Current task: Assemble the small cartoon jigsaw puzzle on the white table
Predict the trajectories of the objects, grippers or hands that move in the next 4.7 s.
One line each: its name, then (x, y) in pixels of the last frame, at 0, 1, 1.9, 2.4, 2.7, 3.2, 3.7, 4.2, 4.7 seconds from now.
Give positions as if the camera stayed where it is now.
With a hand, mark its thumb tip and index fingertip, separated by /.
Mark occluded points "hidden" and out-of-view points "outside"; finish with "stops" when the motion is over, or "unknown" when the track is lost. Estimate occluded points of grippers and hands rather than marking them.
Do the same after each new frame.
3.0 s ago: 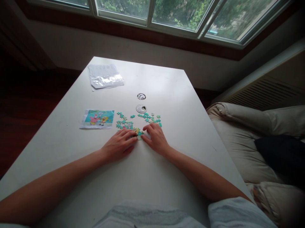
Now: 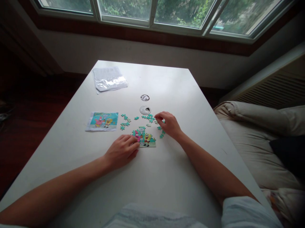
left hand: (136, 149)/(139, 148) (126, 131)/(127, 132) (127, 132)/(128, 130) (119, 126)/(120, 124) (120, 127)/(120, 126) (129, 133)/(132, 123) (125, 127)/(123, 126) (124, 126)/(126, 125) (125, 129)/(127, 128)
right hand: (158, 119)/(155, 119) (165, 135)/(162, 135) (169, 121)/(168, 122) (171, 120)/(171, 121) (171, 120)/(172, 121) (171, 115)/(171, 117) (170, 115)/(170, 117) (169, 114)/(169, 117) (144, 138)/(141, 133)

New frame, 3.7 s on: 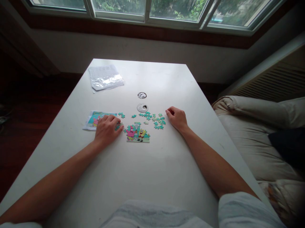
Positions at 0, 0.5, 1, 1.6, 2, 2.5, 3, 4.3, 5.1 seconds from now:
turquoise jigsaw piece: hidden hidden (122, 126) (121, 128) (120, 128) (122, 127) (120, 127) (127, 134) hidden
left hand: (122, 125)/(120, 124) (121, 125)/(123, 123) (122, 127)/(124, 126) (121, 130)/(124, 129) (118, 129)/(122, 127) (122, 129)/(124, 127) (121, 128)/(122, 127) (127, 138)/(129, 136) (129, 140)/(132, 140)
right hand: (167, 111)/(167, 113) (166, 111)/(166, 114) (141, 136)/(138, 130) (143, 134)/(139, 126) (143, 135)/(139, 126) (142, 135)/(139, 127) (143, 135)/(140, 127) (142, 135)/(139, 127) (152, 122)/(149, 120)

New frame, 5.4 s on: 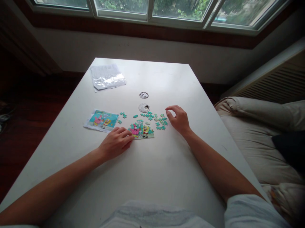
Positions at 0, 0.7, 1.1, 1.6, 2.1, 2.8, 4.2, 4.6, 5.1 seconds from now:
partly assembled cartoon jigsaw puzzle: (141, 131) (142, 131) (142, 131) (142, 131) (143, 132) (143, 132) (147, 142) stops
turquoise jigsaw piece: hidden hidden hidden hidden (155, 124) (155, 124) (135, 134) stops
left hand: (130, 141)/(134, 140) (131, 140)/(136, 139) (130, 140)/(135, 138) (130, 140)/(135, 138) (130, 140)/(134, 138) (130, 140)/(135, 138) (139, 160)/(139, 156) stops
right hand: (168, 111)/(166, 110) (152, 124)/(150, 123) (153, 124)/(151, 122) (153, 126)/(152, 124) (154, 127)/(152, 124) (154, 127)/(153, 124) (137, 133)/(136, 134) (135, 136)/(133, 137) (134, 135)/(134, 136)

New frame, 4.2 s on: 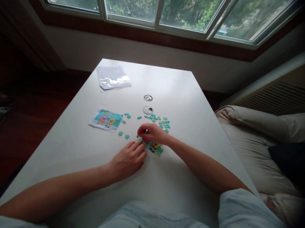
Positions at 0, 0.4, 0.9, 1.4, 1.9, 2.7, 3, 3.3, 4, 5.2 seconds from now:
partly assembled cartoon jigsaw puzzle: (150, 144) (150, 144) (151, 144) (151, 144) (151, 144) (150, 144) (150, 143) (145, 137) (143, 140) (145, 142)
turquoise jigsaw piece: (139, 136) (136, 138) (137, 137) (136, 137) (136, 137) (136, 136) (137, 132) (146, 128) hidden hidden
left hand: (141, 161)/(142, 157) (142, 161)/(143, 156) (142, 161)/(144, 156) (142, 161)/(144, 157) (142, 161)/(144, 157) (142, 161)/(144, 156) (141, 160)/(144, 156) (140, 156)/(141, 154) (130, 136)/(126, 137) (133, 119)/(131, 111)
right hand: (141, 135)/(139, 135) (138, 137)/(136, 138) (138, 136)/(138, 137) (137, 137)/(137, 138) (137, 137)/(137, 138) (138, 138)/(139, 136) (137, 136)/(137, 136) (146, 128)/(146, 129) (149, 142)/(147, 136) (163, 121)/(160, 121)

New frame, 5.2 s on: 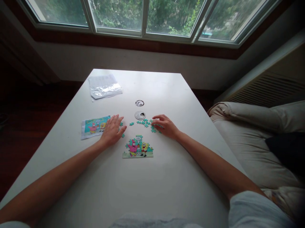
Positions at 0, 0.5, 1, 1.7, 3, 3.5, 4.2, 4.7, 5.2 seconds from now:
partly assembled cartoon jigsaw puzzle: (138, 148) (138, 148) (138, 148) (136, 142) (135, 140) (134, 140) stops
cartoon reference picture sheet: (96, 127) (106, 123) (114, 119) (113, 119) (113, 119) (113, 119) (114, 118) (105, 118) (105, 117)
turquoise jigsaw piece: hidden (154, 122) (156, 122) (156, 122) (147, 141) (146, 142) (147, 147) stops
left hand: (125, 126)/(123, 118) (137, 131)/(136, 119) (141, 126)/(142, 115) (133, 154)/(140, 144) (134, 156)/(141, 148) (134, 156)/(141, 148) (120, 131)/(121, 121) (110, 126)/(109, 120) (122, 138)/(124, 129)
right hand: (155, 125)/(152, 125) (154, 124)/(151, 123) (154, 125)/(154, 122) (155, 125)/(155, 123) (148, 142)/(148, 142) (147, 141)/(148, 141) (161, 124)/(162, 127) (163, 123)/(162, 126) (163, 123)/(161, 121)

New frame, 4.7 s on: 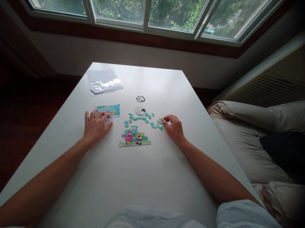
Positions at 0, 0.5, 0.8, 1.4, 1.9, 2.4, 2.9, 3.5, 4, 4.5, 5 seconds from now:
left hand: (111, 122)/(110, 115) (123, 133)/(125, 125) (125, 137)/(129, 126) (132, 144)/(136, 130) (132, 137)/(136, 123) (132, 132)/(134, 122) (130, 132)/(135, 125) (134, 137)/(139, 130) (131, 134)/(136, 130) (131, 135)/(136, 130) (136, 148)/(144, 141)
right hand: (164, 120)/(163, 122) (164, 120)/(162, 118) (157, 127)/(160, 114) (151, 122)/(150, 111) (152, 115)/(150, 114) (153, 115)/(151, 114) (154, 115)/(151, 114) (143, 121)/(140, 119) (146, 121)/(144, 119) (146, 122)/(144, 121) (146, 123)/(146, 124)

